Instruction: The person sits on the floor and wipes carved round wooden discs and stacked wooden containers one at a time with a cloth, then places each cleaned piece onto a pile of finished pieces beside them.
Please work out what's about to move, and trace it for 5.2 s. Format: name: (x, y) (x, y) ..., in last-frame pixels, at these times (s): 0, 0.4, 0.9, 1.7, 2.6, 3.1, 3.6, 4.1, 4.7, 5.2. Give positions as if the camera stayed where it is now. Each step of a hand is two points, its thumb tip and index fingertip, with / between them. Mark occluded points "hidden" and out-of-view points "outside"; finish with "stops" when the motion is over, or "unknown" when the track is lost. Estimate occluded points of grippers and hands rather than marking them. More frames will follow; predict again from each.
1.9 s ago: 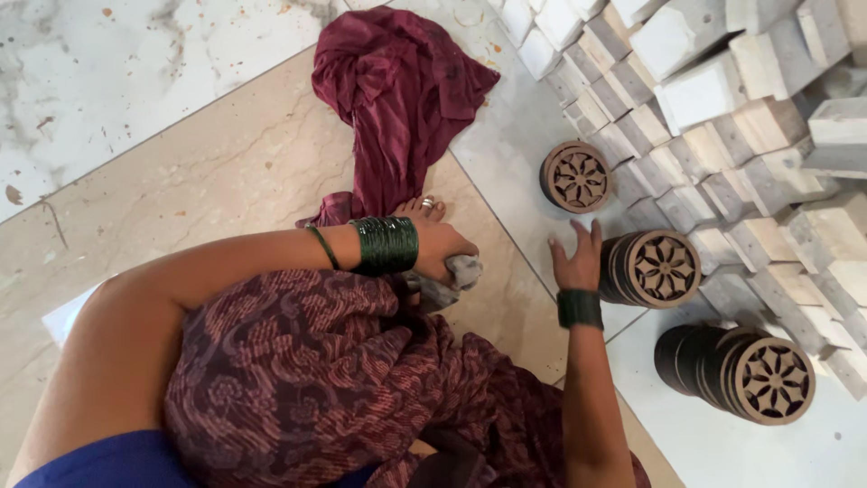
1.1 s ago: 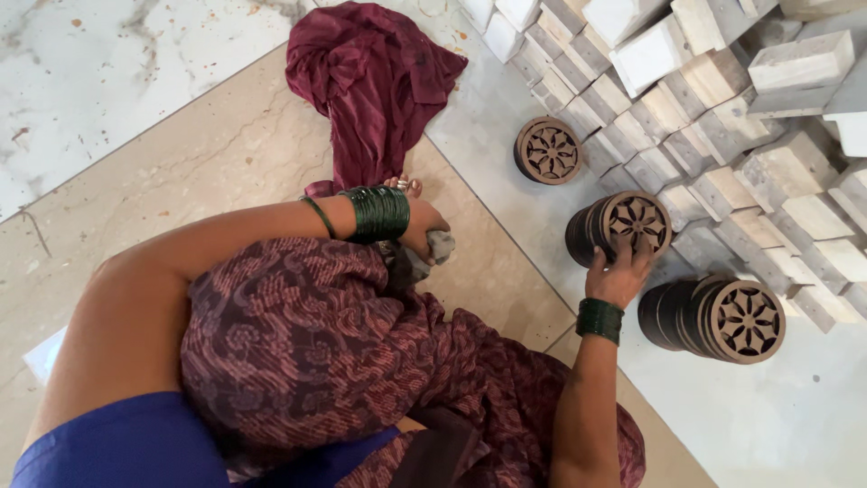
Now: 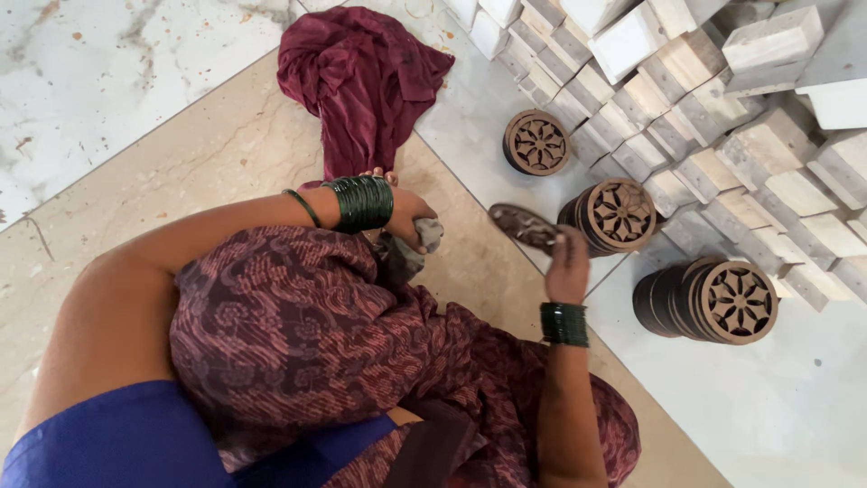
grey wiping rag: (415, 241) (416, 244) (435, 231) (465, 214) (455, 219) (462, 169) (493, 162) (498, 171) (512, 172) (517, 215)
carved round wooden disc: (527, 228) (499, 245) (486, 251) (495, 244) (493, 250) (471, 205) (503, 205) (509, 212) (509, 216) (503, 252)
left hand: (420, 253)/(432, 226) (421, 253)/(435, 220) (443, 235)/(452, 208) (474, 224)/(485, 198) (463, 214)/(483, 196) (531, 278)/(580, 245) (555, 327)/(580, 321) (572, 312)/(570, 306) (541, 274)/(564, 253) (522, 207)/(527, 188)
right hand: (562, 237)/(559, 229) (521, 242)/(521, 236) (500, 256)/(500, 247) (516, 247)/(516, 236) (514, 251)/(514, 235) (474, 211)/(475, 199) (502, 192)/(502, 188) (512, 195)/(512, 195) (510, 213)/(507, 202) (535, 254)/(533, 239)

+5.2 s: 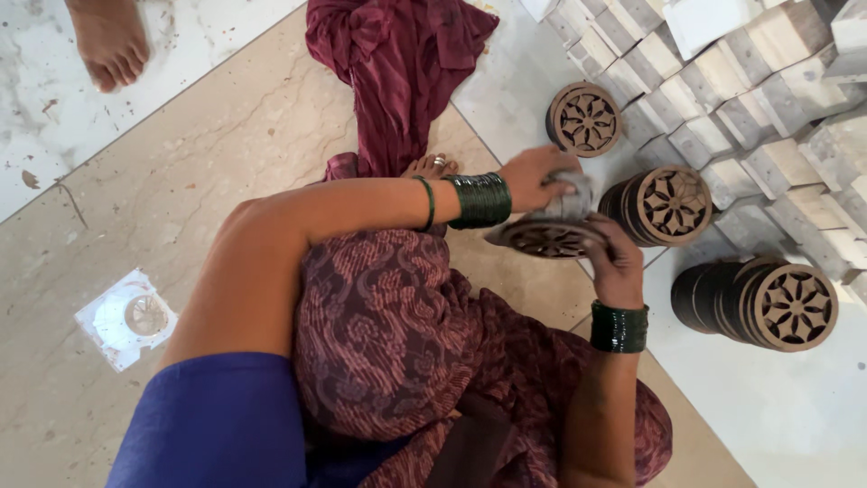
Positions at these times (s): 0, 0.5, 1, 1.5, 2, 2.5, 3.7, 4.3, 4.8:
grey wiping rag: (566, 198) (573, 207) (559, 201) (553, 202) (546, 201) (537, 199) (526, 198) (533, 187) (522, 212)
carved round wooden disc: (549, 237) (570, 235) (590, 234) (573, 236) (577, 238) (574, 236) (606, 210) (695, 232) (521, 241)
left hand: (573, 190)/(578, 169) (574, 222)/(581, 195) (566, 216)/(577, 188) (555, 213)/(567, 191) (556, 212)/(564, 184) (547, 212)/(553, 190) (548, 194)/(543, 172) (547, 173)/(535, 154) (527, 228)/(546, 203)
right hand: (585, 242)/(584, 225) (586, 233)/(591, 226) (611, 242)/(617, 227) (582, 238)/(584, 222) (594, 240)/(594, 225) (584, 244)/(586, 229) (562, 240)/(640, 212) (664, 242)/(680, 225) (499, 237)/(495, 228)

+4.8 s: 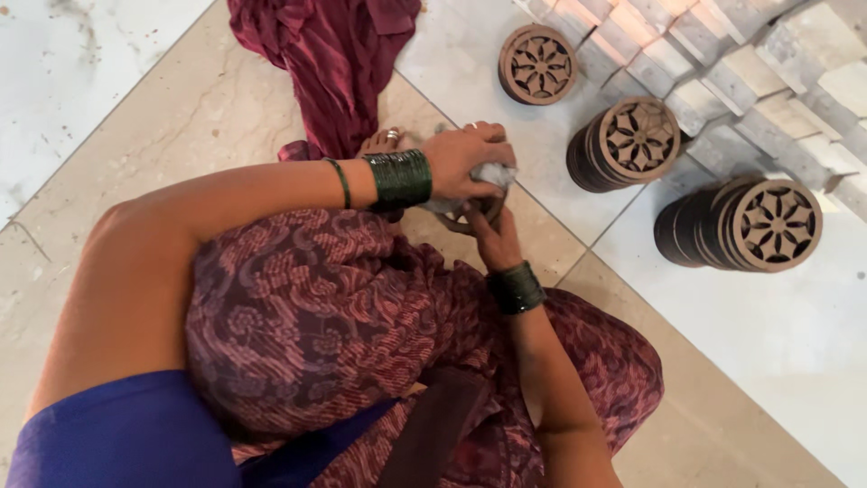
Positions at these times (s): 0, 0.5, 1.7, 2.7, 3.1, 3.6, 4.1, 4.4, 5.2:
grey wiping rag: (485, 176) (470, 165) (469, 165) (435, 238) (460, 158) (547, 103) (647, 101) (645, 128) (636, 132)
carved round wooden disc: (471, 206) (487, 191) (523, 163) (567, 95) (541, 81) stops
left hand: (492, 191)/(508, 162) (487, 160)/(494, 138) (488, 148)/(481, 126) (456, 244)/(463, 223) (471, 160)/(478, 132) (533, 142)/(580, 102) (579, 208)/(661, 163) (661, 350)/(685, 329) (653, 320)/(658, 321)
right hand: (469, 205)/(464, 197) (479, 207)/(475, 192) (543, 190)/(545, 169) (572, 112)/(599, 91) (534, 136)/(547, 115) (560, 131)/(549, 109) (654, 103)/(661, 72) (590, 147)/(631, 106) (570, 168)/(622, 107)

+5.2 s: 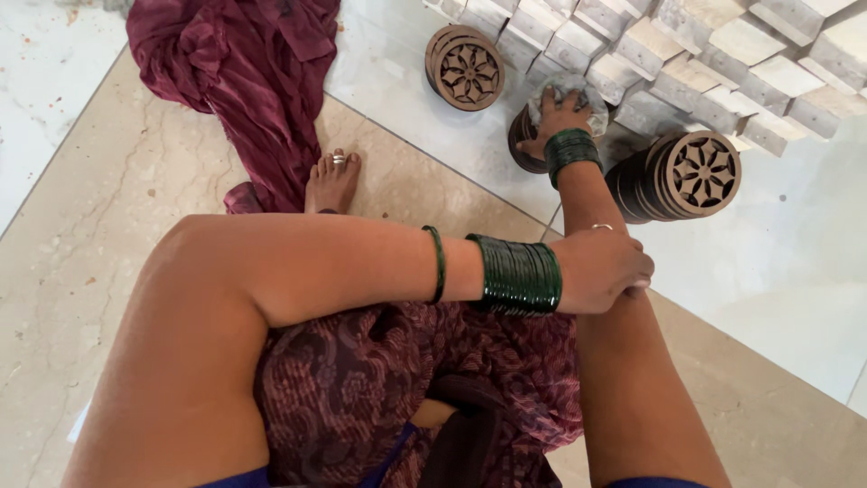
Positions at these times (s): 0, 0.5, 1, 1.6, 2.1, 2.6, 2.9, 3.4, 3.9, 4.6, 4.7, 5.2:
grey wiping rag: (569, 103) (569, 104) (568, 105) (604, 113) (578, 137) (632, 163) (539, 187) (528, 176) (515, 189) (520, 188) (524, 186) (510, 187)
carved round wooden disc: (572, 118) (572, 118) (572, 118) (572, 118) (571, 111) (612, 116) (525, 175) (497, 168) (510, 183) (511, 178) (512, 178) (502, 178)
left hand: (622, 278)/(627, 277) (606, 268)/(620, 266) (621, 280)/(624, 285) (532, 284)/(531, 280) (504, 270)/(497, 265) (500, 224)/(514, 192) (499, 186)/(525, 117) (487, 170)/(485, 171) (503, 183)/(522, 171) (502, 173)/(512, 164) (499, 180)/(504, 172) (500, 173)/(504, 167)
right hand: (516, 149)/(551, 82) (514, 150)/(549, 82) (519, 151)/(549, 86) (607, 134)/(614, 103) (544, 173)/(554, 134) (632, 150)/(653, 128) (538, 183)/(533, 166) (525, 186)/(536, 150) (500, 183)/(502, 169) (510, 176)/(509, 166) (513, 182)/(514, 166) (497, 186)/(499, 170)

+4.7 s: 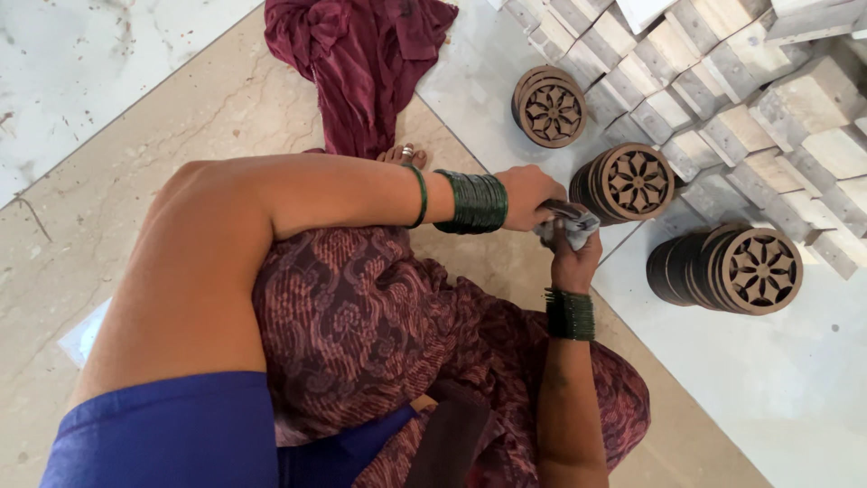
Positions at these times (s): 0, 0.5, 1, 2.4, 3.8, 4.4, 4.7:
grey wiping rag: (570, 228) (556, 225) (574, 227) (511, 237) stops
carved round wooden disc: (564, 210) (554, 205) (564, 211) (565, 190) (538, 199) (546, 173) (554, 176)
left hand: (547, 216)/(553, 210) (550, 209)/(555, 205) (544, 218)/(553, 212) (571, 184)/(562, 149) (543, 186)/(552, 170) (546, 170)/(543, 147) (544, 168)/(547, 148)
right hand: (560, 222)/(566, 207) (543, 222)/(550, 207) (560, 222)/(570, 207) (573, 225)/(578, 203) (539, 218)/(547, 210) (526, 223)/(534, 208) (542, 221)/(596, 195)

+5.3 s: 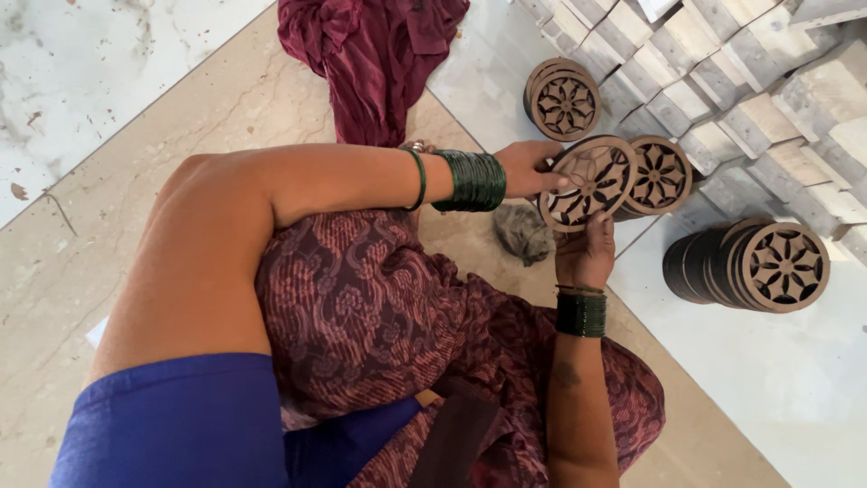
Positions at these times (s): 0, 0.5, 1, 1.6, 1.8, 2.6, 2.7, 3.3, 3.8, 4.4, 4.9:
carved round wooden disc: (587, 183) (575, 190) (543, 195) (509, 215) (504, 214) (475, 182) (476, 182) (464, 128) (468, 132) (543, 63) (551, 68)
left hand: (564, 180)/(560, 143) (558, 179)/(560, 156) (539, 191)/(531, 174) (516, 226)/(516, 214) (514, 228)/(515, 217) (494, 210)/(490, 202) (495, 210)/(493, 200) (485, 163)/(481, 153) (490, 167)/(483, 154) (441, 181)/(443, 154) (489, 273)/(519, 268)
right hand: (602, 216)/(592, 208) (594, 206)/(585, 195) (598, 214)/(586, 196) (606, 174)/(591, 173) (608, 153)/(593, 165) (620, 97)/(601, 113) (621, 98)/(594, 115) (519, 164)/(560, 115) (475, 214)/(526, 151) (542, 132)/(588, 97) (519, 261)/(527, 224)

